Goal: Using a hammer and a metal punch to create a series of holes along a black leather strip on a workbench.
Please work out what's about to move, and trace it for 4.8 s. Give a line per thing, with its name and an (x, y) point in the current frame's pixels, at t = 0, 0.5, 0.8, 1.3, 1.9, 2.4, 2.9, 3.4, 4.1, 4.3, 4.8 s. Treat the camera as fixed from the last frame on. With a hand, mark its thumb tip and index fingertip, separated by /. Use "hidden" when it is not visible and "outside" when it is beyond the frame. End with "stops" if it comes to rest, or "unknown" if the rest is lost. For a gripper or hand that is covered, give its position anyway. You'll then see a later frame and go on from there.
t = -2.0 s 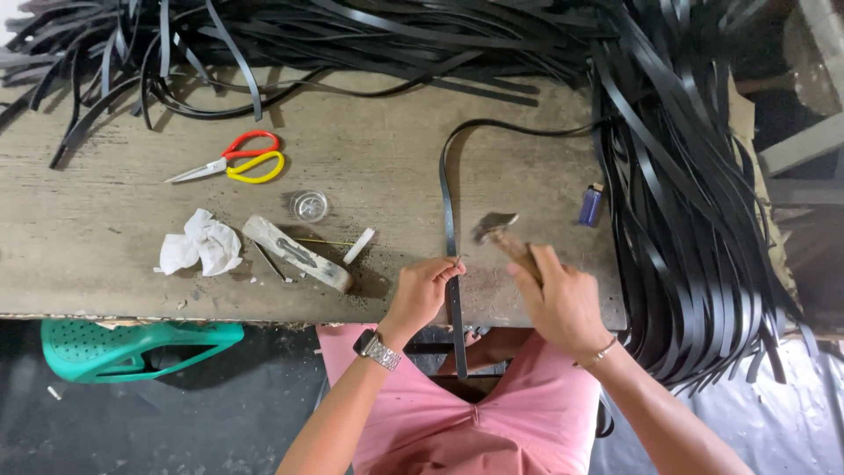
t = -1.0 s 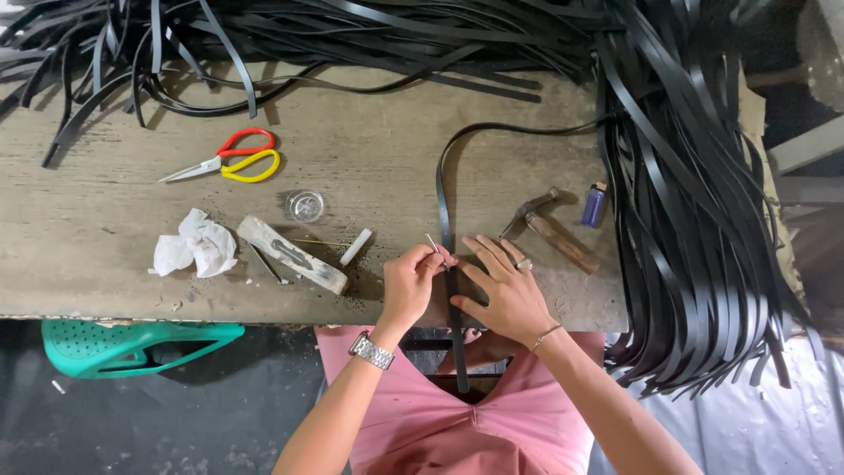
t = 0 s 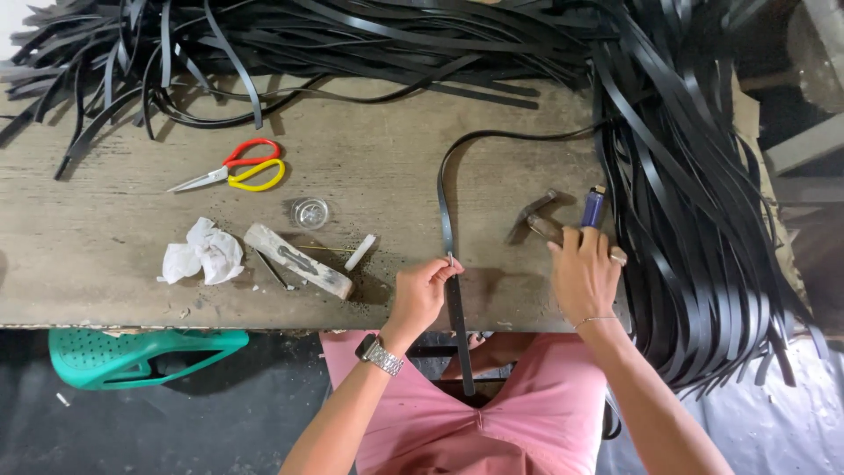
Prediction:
wooden-handled hammer: (549, 232) (490, 264) (492, 263) (536, 230) (536, 230) (536, 230) (539, 232) (485, 269) (536, 237) (539, 229) (539, 229)
thin metal punch: (451, 260) (458, 271) (459, 268) (454, 261) (430, 249) (440, 254) (446, 258) (455, 265) (453, 260) (453, 257) (434, 247)
left hand: (452, 265)/(460, 272) (455, 270)/(461, 277) (458, 270)/(458, 280) (455, 267)/(460, 273) (435, 252)/(445, 255) (444, 254)/(454, 263) (446, 262)/(456, 269) (452, 268)/(456, 274) (451, 265)/(459, 270) (450, 264)/(459, 268) (437, 250)/(448, 253)
right hand: (550, 247)/(569, 232) (495, 291)/(514, 279) (489, 293)/(511, 285) (536, 249)/(544, 225) (451, 298)/(460, 270) (453, 299)/(460, 272) (540, 247)/(561, 233) (490, 290)/(514, 291) (537, 249)/(554, 239) (526, 251)/(531, 222) (448, 297)/(455, 264)

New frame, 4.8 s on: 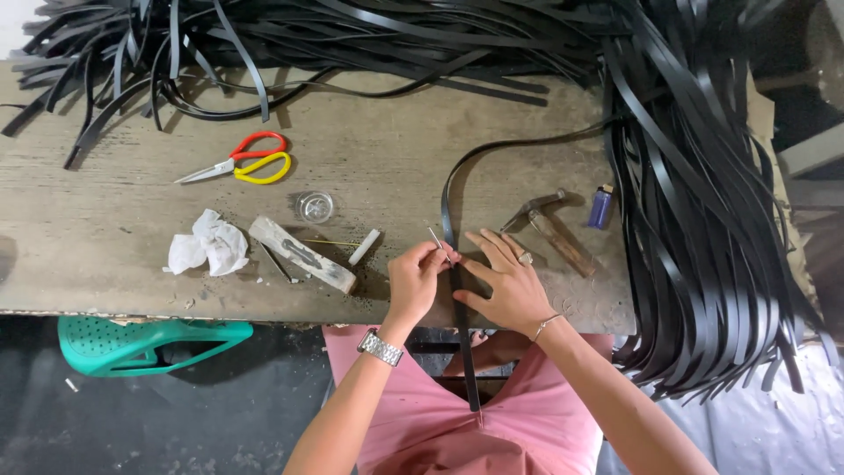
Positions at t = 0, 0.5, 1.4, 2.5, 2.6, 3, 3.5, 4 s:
wooden-handled hammer: (551, 234) (551, 234) (516, 249) (542, 232) stops
thin metal punch: (439, 244) (443, 247) (459, 258) (457, 254) (456, 254) (433, 245) (443, 248) (450, 255)
left hand: (442, 247)/(453, 250) (448, 249)/(458, 258) (455, 262)/(463, 270) (455, 260)/(464, 266) (456, 258)/(462, 267) (437, 248)/(448, 255) (448, 251)/(458, 261) (450, 260)/(460, 267)
right hand: (453, 295)/(461, 261) (453, 296)/(462, 264) (512, 268)/(529, 279) (492, 261)/(493, 235) (455, 279)/(458, 248) (450, 304)/(460, 262) (449, 305)/(460, 267) (537, 253)/(559, 231)

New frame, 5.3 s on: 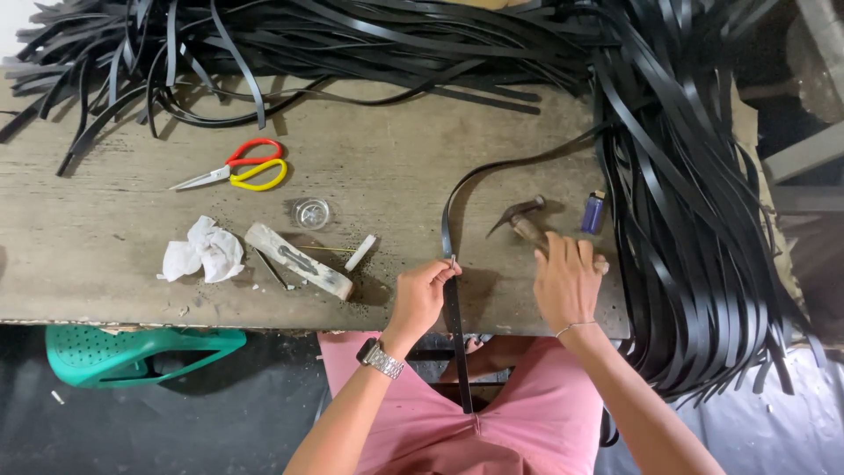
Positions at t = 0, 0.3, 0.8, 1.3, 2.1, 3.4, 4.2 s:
wooden-handled hammer: (533, 234) (536, 235) (536, 235) (536, 235) (497, 264) (532, 239) (532, 239)
thin metal punch: (454, 263) (450, 262) (437, 258) (441, 259) (451, 268) (429, 242) (442, 254)
black leather strip: (459, 185) (459, 185) (465, 202) (466, 201) (466, 201) (468, 201) (480, 206)
left hand: (449, 269)/(458, 275) (450, 266)/(458, 273) (442, 259)/(451, 268) (446, 261)/(455, 271) (450, 272)/(456, 278) (432, 254)/(444, 254) (446, 260)/(455, 267)
right hand: (540, 255)/(550, 235) (450, 293)/(455, 263) (450, 310)/(459, 281) (450, 311)/(458, 281) (499, 287)/(518, 297) (444, 298)/(457, 265) (449, 310)/(462, 276)

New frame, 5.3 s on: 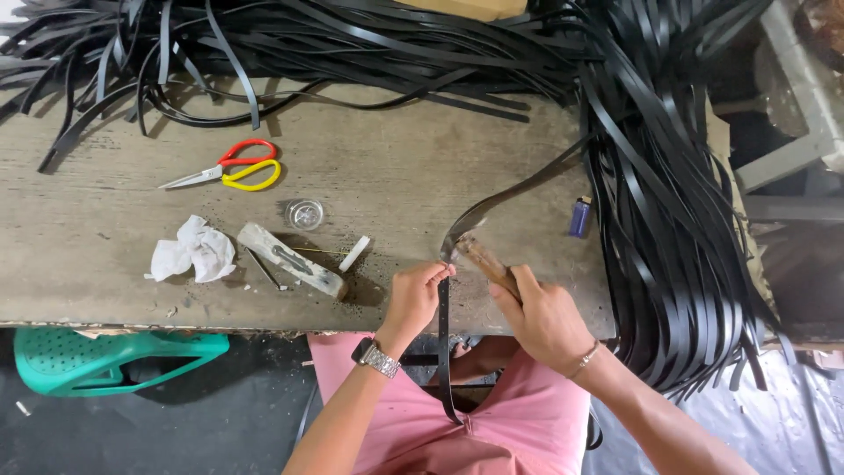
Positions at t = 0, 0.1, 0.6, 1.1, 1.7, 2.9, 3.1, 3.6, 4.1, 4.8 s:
wooden-handled hammer: (488, 264) (490, 260) (513, 253) (529, 240) stops
thin metal punch: (447, 268) (448, 267) (449, 268) (446, 260) (422, 336) (444, 328) (461, 333) (459, 353) (432, 314) (441, 244)
black leather strip: (476, 207) (476, 207) (476, 207) (476, 207) (471, 206) (454, 199) (457, 200) (468, 209) (468, 210) (467, 195)
left hand: (443, 270)/(451, 279) (443, 271)/(452, 279) (442, 271)/(452, 278) (445, 263)/(451, 274) (424, 349)/(432, 355) (447, 343)/(455, 346) (465, 347)/(468, 349) (459, 365)/(464, 371) (435, 326)/(440, 328) (446, 247)/(450, 252)
right hand: (492, 292)/(514, 291) (494, 286)/(515, 291) (511, 276)/(528, 286) (444, 293)/(455, 265) (445, 296)/(453, 259) (471, 289)/(474, 263) (456, 295)/(458, 256) (453, 318)/(455, 264) (452, 319)/(458, 253) (446, 322)/(454, 256)

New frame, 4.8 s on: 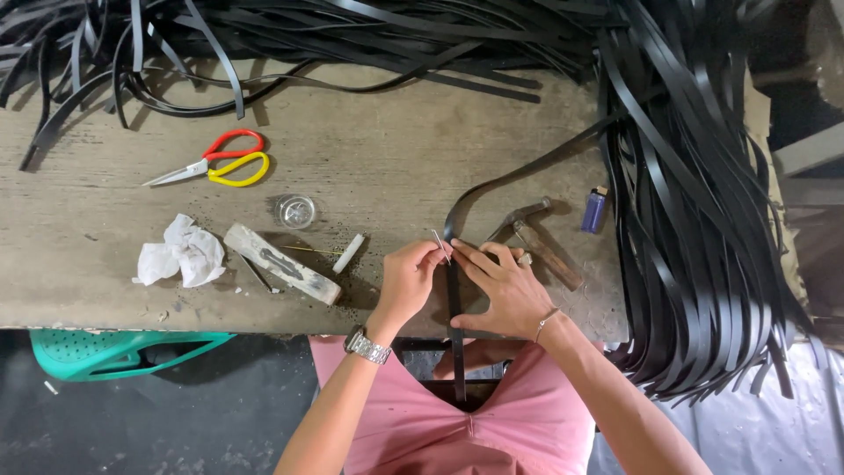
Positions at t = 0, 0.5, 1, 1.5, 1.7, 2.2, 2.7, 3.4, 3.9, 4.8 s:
thin metal punch: (440, 244) (444, 244) (444, 244) (452, 250) (454, 252) (458, 253) (457, 253) (457, 253) (416, 238) (434, 269)
black leather strip: (464, 197) (464, 197) (464, 197) (464, 197) (464, 197) (464, 197) (464, 197) (464, 197) (464, 197) (526, 210)
left hand: (446, 248)/(450, 253) (450, 249)/(453, 253) (451, 250)/(454, 252) (452, 256)/(455, 260) (452, 259)/(457, 263) (451, 259)/(458, 264) (451, 259)/(458, 261) (449, 262)/(458, 264) (419, 253)/(416, 256) (500, 340)/(496, 347)
right hand: (447, 327)/(455, 256) (447, 325)/(454, 252) (447, 325)/(454, 253) (446, 325)/(455, 255) (507, 263)/(522, 229) (525, 266)/(544, 275) (533, 286)/(548, 288) (493, 267)/(499, 248) (453, 289)/(461, 254) (521, 266)/(496, 249)

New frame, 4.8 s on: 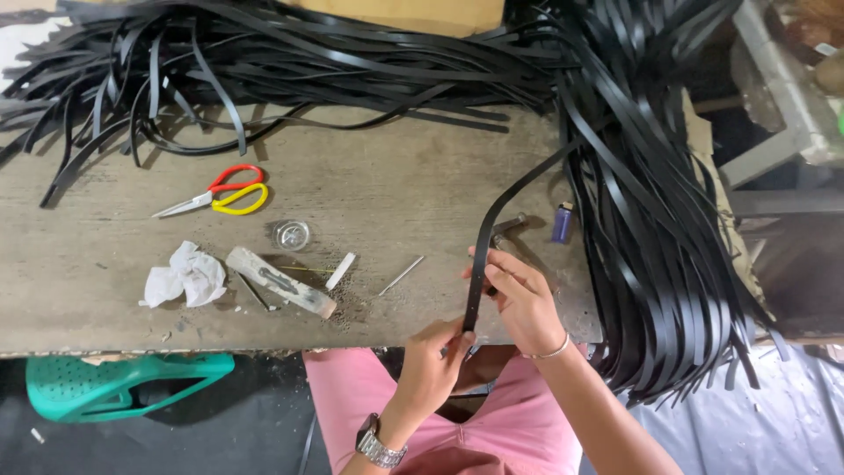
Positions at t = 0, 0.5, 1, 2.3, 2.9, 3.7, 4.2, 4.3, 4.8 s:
thin metal punch: (401, 276) (401, 276) (401, 276) (401, 276) (401, 276) (401, 276) (401, 276) (401, 276) (427, 269)
black leather strip: (491, 218) (581, 292) (568, 207) hidden hidden hidden hidden hidden hidden
black leather strip: hidden hidden hidden hidden (643, 353) (477, 201) (440, 203) stops
left hand: (474, 332)/(473, 343) (586, 290)/(583, 276) (419, 135)/(415, 137) (627, 354)/(633, 357) (646, 369)/(639, 383) (473, 374)/(470, 392) (446, 330)/(440, 339) (425, 298)/(421, 293) (415, 281)/(410, 281)
right hand: (490, 267)/(469, 255) (587, 298)/(609, 334) (759, 286)/(753, 299) (720, 342)/(731, 333) (665, 332)/(639, 342) (476, 186)/(479, 174) (452, 320)/(452, 281) (449, 319)/(450, 279) (446, 327)/(449, 276)

